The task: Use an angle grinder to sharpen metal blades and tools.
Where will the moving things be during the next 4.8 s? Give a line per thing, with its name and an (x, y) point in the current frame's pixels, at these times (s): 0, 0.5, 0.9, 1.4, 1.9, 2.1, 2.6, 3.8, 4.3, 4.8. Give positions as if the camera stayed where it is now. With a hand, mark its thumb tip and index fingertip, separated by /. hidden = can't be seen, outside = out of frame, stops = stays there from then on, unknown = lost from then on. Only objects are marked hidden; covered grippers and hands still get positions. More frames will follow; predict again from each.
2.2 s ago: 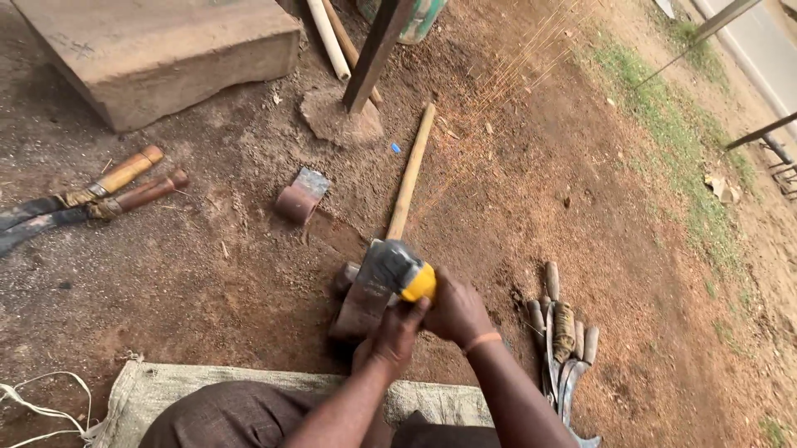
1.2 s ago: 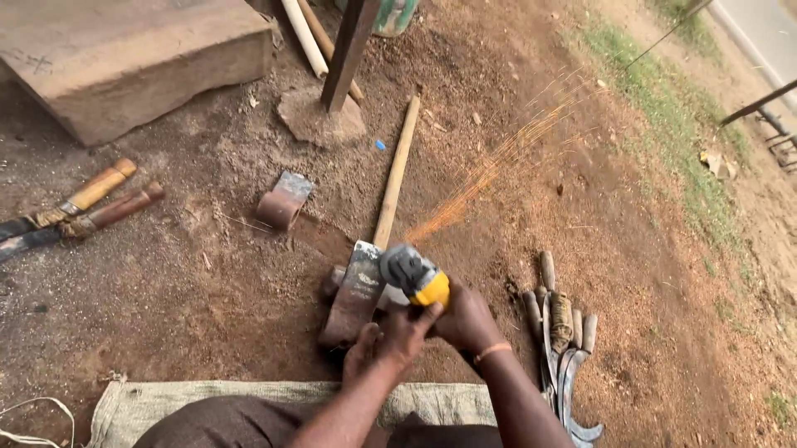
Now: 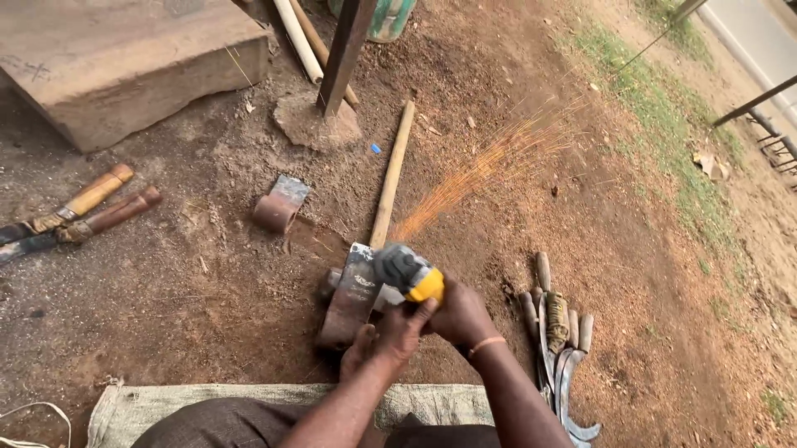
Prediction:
yellow angle grinder: (425, 284) (513, 308) (522, 316) (509, 311) (502, 313) (498, 310) (493, 313) (476, 313) (477, 314) (426, 294)
large steel axe head: (350, 296) (364, 290) (360, 291) (378, 296) (370, 298) (365, 309) (388, 306) (354, 298) (357, 291) (361, 298)
sledgehammer with long wooden handle: (389, 199) (389, 199) (389, 199) (389, 199) (389, 199) (389, 199) (389, 199) (367, 196) stops
left hand: (432, 301)/(434, 294) (369, 302)/(342, 298) (356, 307)/(340, 310) (382, 327)/(350, 282) (369, 326)/(353, 271) (368, 337)/(364, 279) (405, 346)/(380, 280) (326, 310)/(329, 286) (349, 308)/(344, 306) (440, 322)/(422, 338)
right hand: (419, 319)/(432, 278) (500, 316)/(500, 295) (511, 323)/(508, 301) (496, 321)/(500, 301) (489, 322)/(497, 301) (483, 320)/(493, 299) (473, 323)/(489, 300) (462, 331)/(474, 302) (460, 335)/(474, 300) (420, 317)/(437, 281)

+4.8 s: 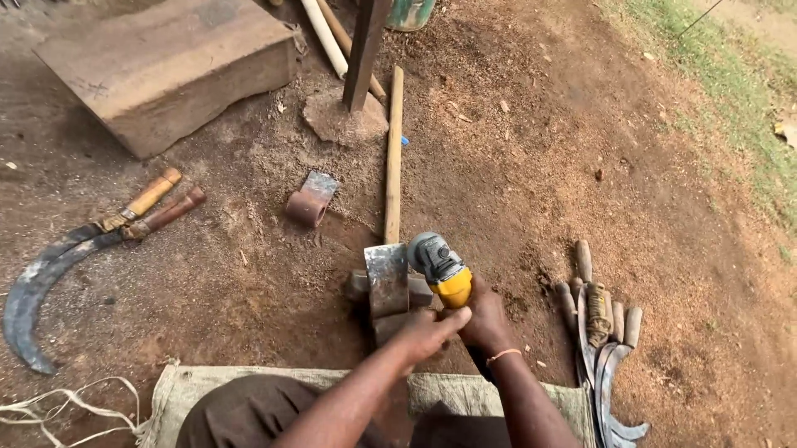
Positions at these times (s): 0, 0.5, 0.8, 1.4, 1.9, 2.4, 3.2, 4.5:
yellow angle grinder: (452, 286) (444, 273) (439, 273) (434, 271) (440, 270) (445, 274) (435, 269) (425, 266)
left hand: (466, 315)/(449, 330) (457, 286)/(453, 285) (453, 286)/(453, 285) (452, 284)/(449, 279) (452, 282)/(445, 275) (459, 286)/(454, 284) (448, 282)/(446, 279) (434, 278)/(433, 274)
right hand: (445, 309)/(463, 273) (442, 302)/(453, 274) (435, 309)/(452, 266) (433, 305)/(448, 271) (434, 300)/(450, 272) (437, 302)/(452, 274) (431, 299)/(446, 263) (420, 304)/(432, 260)

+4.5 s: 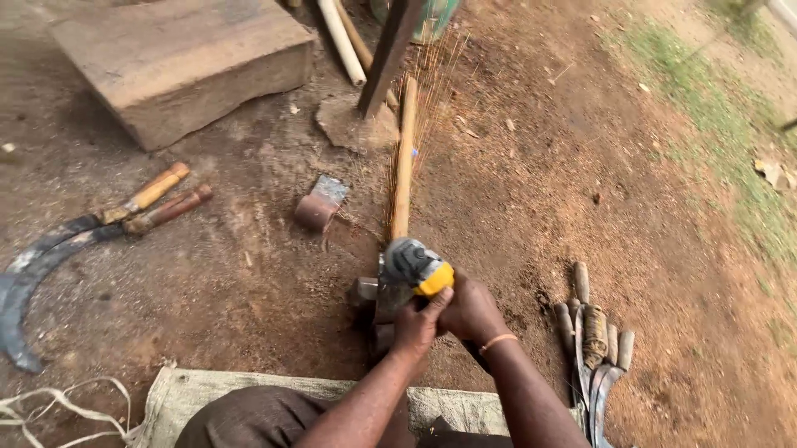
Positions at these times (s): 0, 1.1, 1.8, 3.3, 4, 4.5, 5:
yellow angle grinder: (433, 279) (431, 281) (432, 283) (441, 282) (443, 278) (447, 293) (433, 275)
left hand: (443, 291)/(439, 287) (444, 295)/(439, 286) (447, 295)/(445, 291) (453, 295)/(450, 291) (453, 295)/(449, 290) (471, 308)/(467, 291) (454, 289)/(453, 276)
right hand: (428, 317)/(441, 273) (426, 310)/(440, 279) (426, 314)/(443, 275) (434, 312)/(448, 277) (437, 315)/(449, 276) (449, 345)/(475, 285) unknown

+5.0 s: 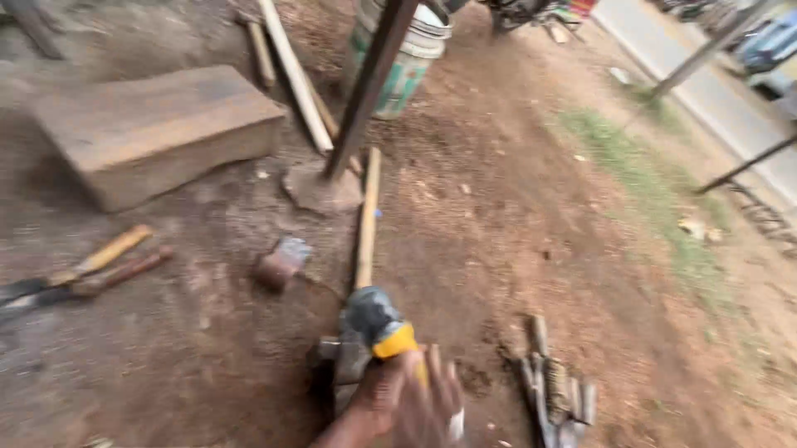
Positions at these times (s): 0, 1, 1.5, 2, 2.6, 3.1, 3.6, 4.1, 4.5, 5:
yellow angle grinder: (395, 342) (411, 357) (401, 350) (392, 345) (393, 347) (381, 347) (387, 349) (388, 348) (397, 353) (413, 363)
left hand: (414, 356)/(415, 343) (425, 370)/(428, 363) (416, 364)/(416, 357) (408, 357)/(411, 349) (406, 361)/(408, 351) (397, 359)/(400, 348) (403, 364)/(405, 350) (403, 362)/(406, 348) (410, 367)/(414, 354) (427, 380)/(429, 366)

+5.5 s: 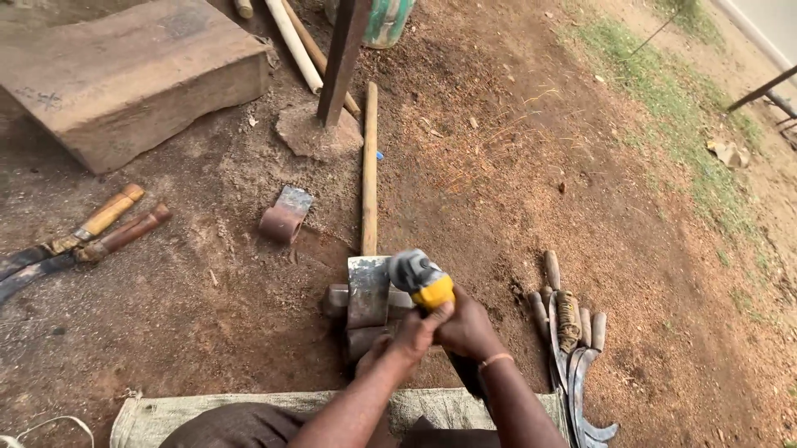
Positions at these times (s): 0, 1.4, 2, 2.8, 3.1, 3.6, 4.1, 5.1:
yellow angle grinder: (433, 292) (516, 305) (507, 303) (539, 322) (514, 323) (501, 315) (475, 311) (428, 291)
large steel axe head: (367, 305) (366, 298) (366, 300) (395, 299) (367, 294) (380, 308) stops
left hand: (448, 307)/(444, 296) (368, 308)/(350, 311) (369, 313)/(354, 305) (412, 326)/(368, 311) (375, 320)/(358, 332) (423, 374)/(410, 339) (541, 445)/(475, 425) (448, 301)/(440, 294)
right hand: (425, 326)/(438, 285) (502, 317)/(506, 296) (491, 316)/(501, 290) (519, 338)/(536, 306) (497, 343)/(511, 307) (484, 334)/(500, 302) (465, 333)/(478, 297) (426, 315)/(438, 282)

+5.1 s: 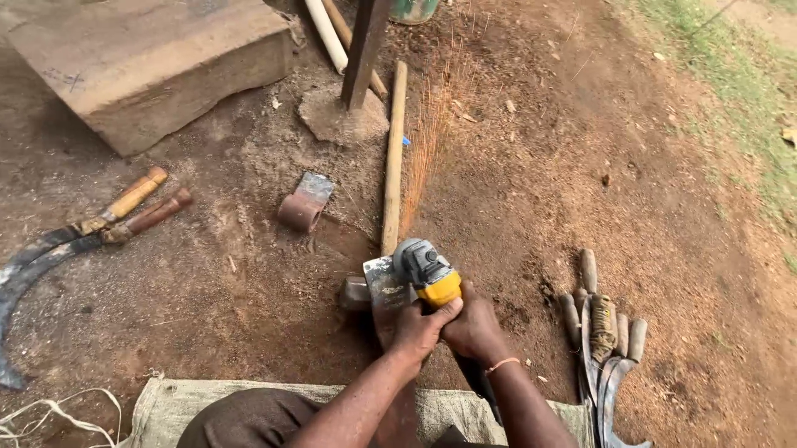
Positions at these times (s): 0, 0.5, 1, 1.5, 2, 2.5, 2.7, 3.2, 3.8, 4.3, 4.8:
yellow angle grinder: (440, 289) (443, 291) (438, 292) (444, 305) (440, 290) (442, 290) (444, 291) (435, 287) (432, 290) (439, 290) (429, 288)

